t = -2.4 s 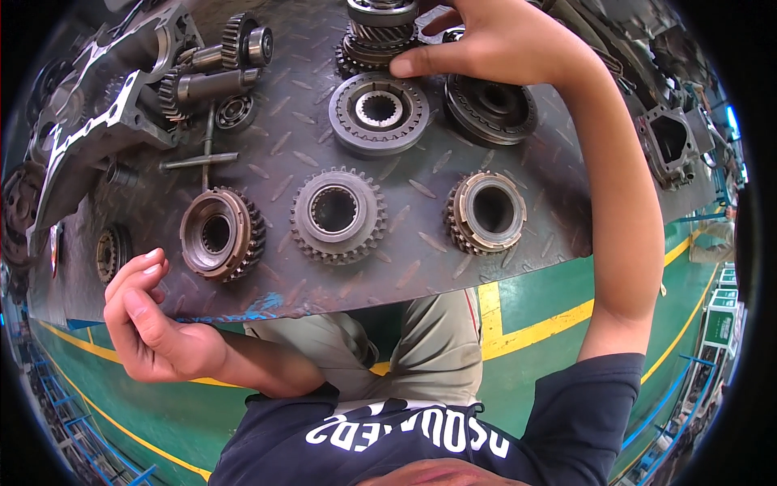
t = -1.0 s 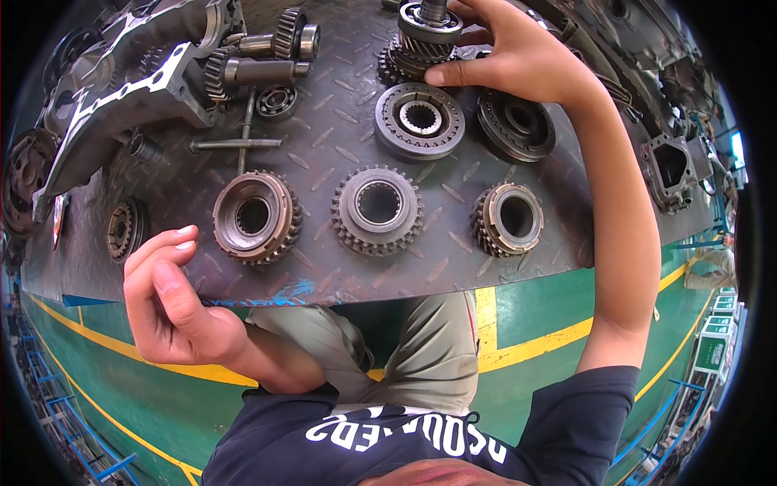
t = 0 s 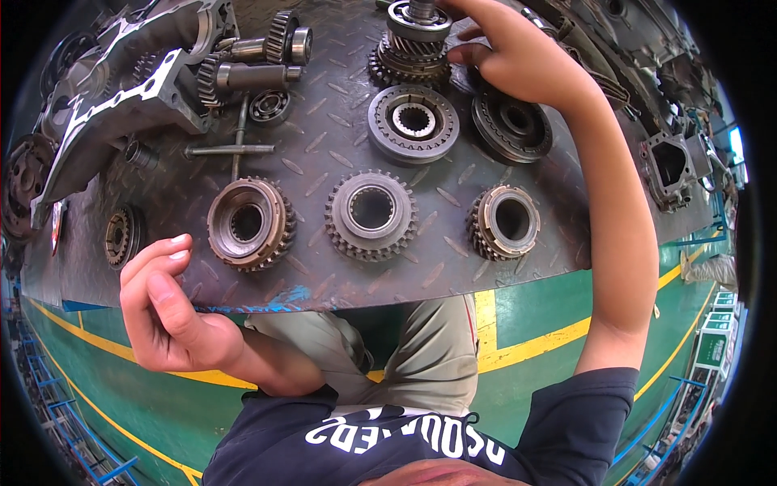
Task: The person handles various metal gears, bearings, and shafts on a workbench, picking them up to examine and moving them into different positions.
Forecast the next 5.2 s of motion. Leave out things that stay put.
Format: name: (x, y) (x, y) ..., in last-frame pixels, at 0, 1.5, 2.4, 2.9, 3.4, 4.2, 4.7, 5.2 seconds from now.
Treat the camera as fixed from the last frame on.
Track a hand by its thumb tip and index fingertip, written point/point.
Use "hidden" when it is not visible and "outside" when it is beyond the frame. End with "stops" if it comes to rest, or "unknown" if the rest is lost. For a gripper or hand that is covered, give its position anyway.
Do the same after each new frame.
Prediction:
splined gear shaft with ball bearing: (419, 22) (415, 18) (420, 20) (420, 20) (416, 14) (442, 23) (452, 2) outside
left hand: (155, 275)/(171, 254) (156, 277)/(171, 259) (146, 283)/(168, 257) (166, 269)/(181, 258) (159, 273)/(175, 262) (128, 277)/(151, 254) (134, 278)/(158, 252) (146, 275)/(167, 259)
right hand: (478, 60)/outside (441, 75)/outside (498, 29)/outside outside (415, 50)/outside (403, 42)/(407, 3) (400, 20)/outside (450, 9)/outside

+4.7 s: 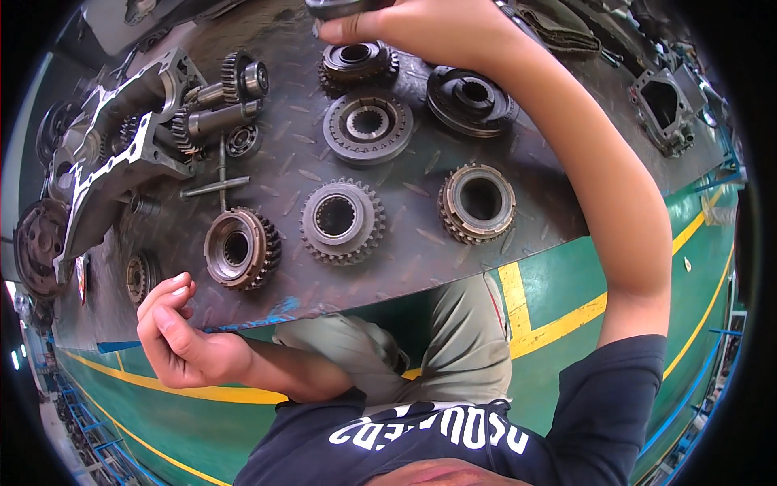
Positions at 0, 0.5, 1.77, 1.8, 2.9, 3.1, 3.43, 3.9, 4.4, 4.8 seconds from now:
splined gear shaft with ball bearing: (346, 6) outside outside stops
dark synchronizer hub with sleeve: (471, 100) (471, 100) (471, 100) (471, 100) (471, 100) (460, 97) (460, 96) (435, 27) (376, 4) (357, 38)
left hand: (153, 312)/(171, 286) (163, 307)/(180, 292) (171, 311)/(185, 296) (169, 312)/(183, 298) (167, 309)/(185, 298) (168, 310)/(185, 298) (170, 308)/(187, 299) (169, 314)/(188, 298) (178, 311)/(189, 300) (175, 320)/(186, 304)
right hand: (328, 33)/(331, 9) (387, 4)/outside (474, 110)/(461, 50) (477, 123)/(453, 58) (477, 132)/(451, 60) (493, 141)/(488, 88) (486, 136)/(483, 98) (482, 40)/(447, 38) (404, 4)/(387, 5) (386, 50)/(375, 23)

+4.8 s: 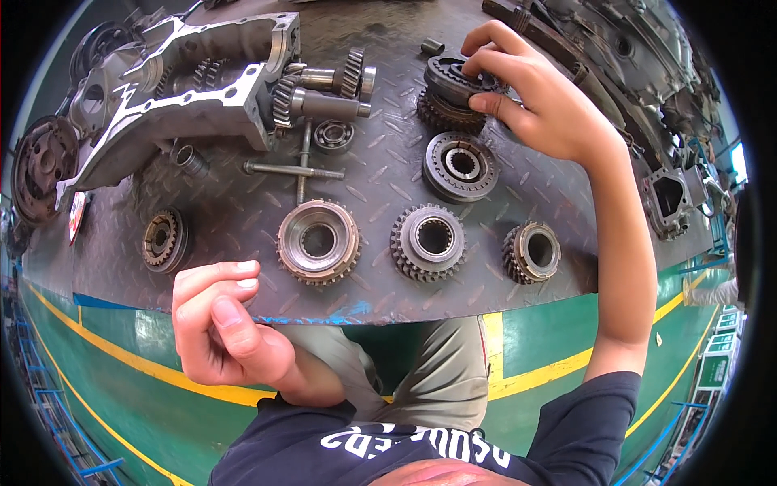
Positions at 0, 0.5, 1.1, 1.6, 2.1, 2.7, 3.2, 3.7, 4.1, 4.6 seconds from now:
dark synchronizer hub with sleeve: (461, 83) (455, 93) (457, 93) (463, 98) (473, 99) (474, 93) (456, 98) (460, 92) (468, 95) (475, 94)
left hand: (224, 298)/(235, 283) (218, 303)/(229, 285) (213, 297)/(228, 283) (214, 294)/(229, 281) (207, 295)/(226, 282) (210, 295)/(226, 283) (219, 300)/(231, 284) (214, 299)/(227, 283) (210, 297)/(225, 286) (426, 116)/(443, 81)
right hand: (480, 103)/(477, 75) (491, 120)/(470, 89) (461, 103)/(448, 45) (458, 108)/(451, 44) (487, 126)/(443, 56) (463, 111)/(441, 58) (455, 104)/(439, 79) (433, 106)/(435, 73) (442, 118)/(451, 72) (449, 119)/(457, 60)

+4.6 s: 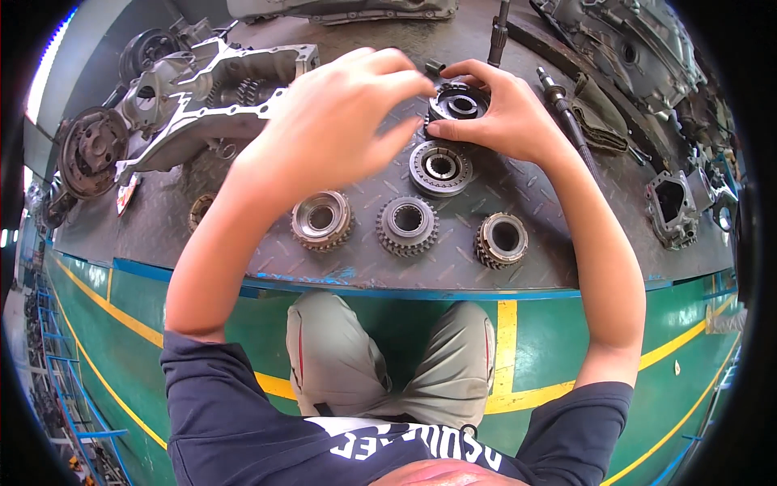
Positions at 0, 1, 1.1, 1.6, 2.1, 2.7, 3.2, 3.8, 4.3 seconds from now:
dark synchronizer hub with sleeve: (460, 107) (455, 110) (455, 110) (456, 111) (451, 110) (448, 105) (452, 69) (452, 103) (454, 106)
left hand: (408, 127)/(422, 99) (404, 104)/(432, 95) (402, 104)/(432, 96) (417, 123)/(431, 106) (416, 123)/(431, 102) (419, 111)/(435, 89) (416, 57)/(415, 40) (439, 93)/(426, 91) (440, 109)/(431, 89)
right hand: (438, 130)/(450, 79) (492, 129)/(466, 97) (494, 129)/(466, 102) (487, 132)/(478, 116) (470, 133)/(473, 114) (462, 107)/(471, 97) (476, 62)/(472, 48) (461, 86)/(456, 80) (470, 90)/(463, 85)

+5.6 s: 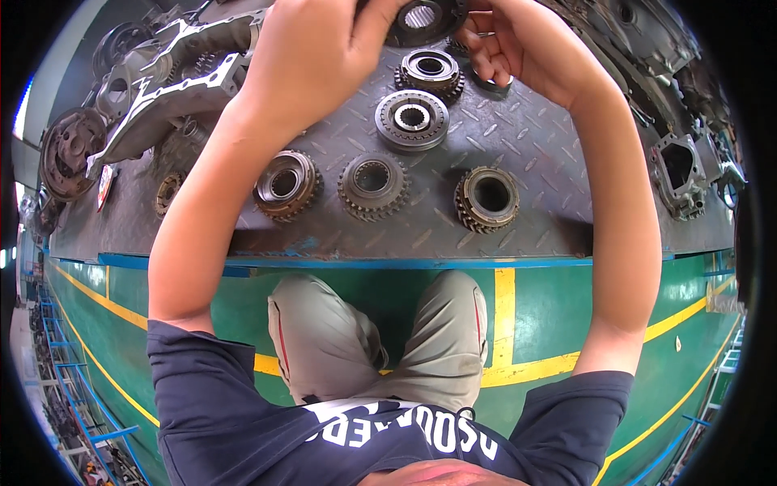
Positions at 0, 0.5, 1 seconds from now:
dark synchronizer hub with sleeve: (421, 17) (404, 113) (407, 114)
left hand: (412, 2)/outside (402, 80)/(391, 97) (394, 83)/(386, 98)
right hand: outside/(481, 25) (438, 84)/(425, 36) (437, 80)/(422, 29)

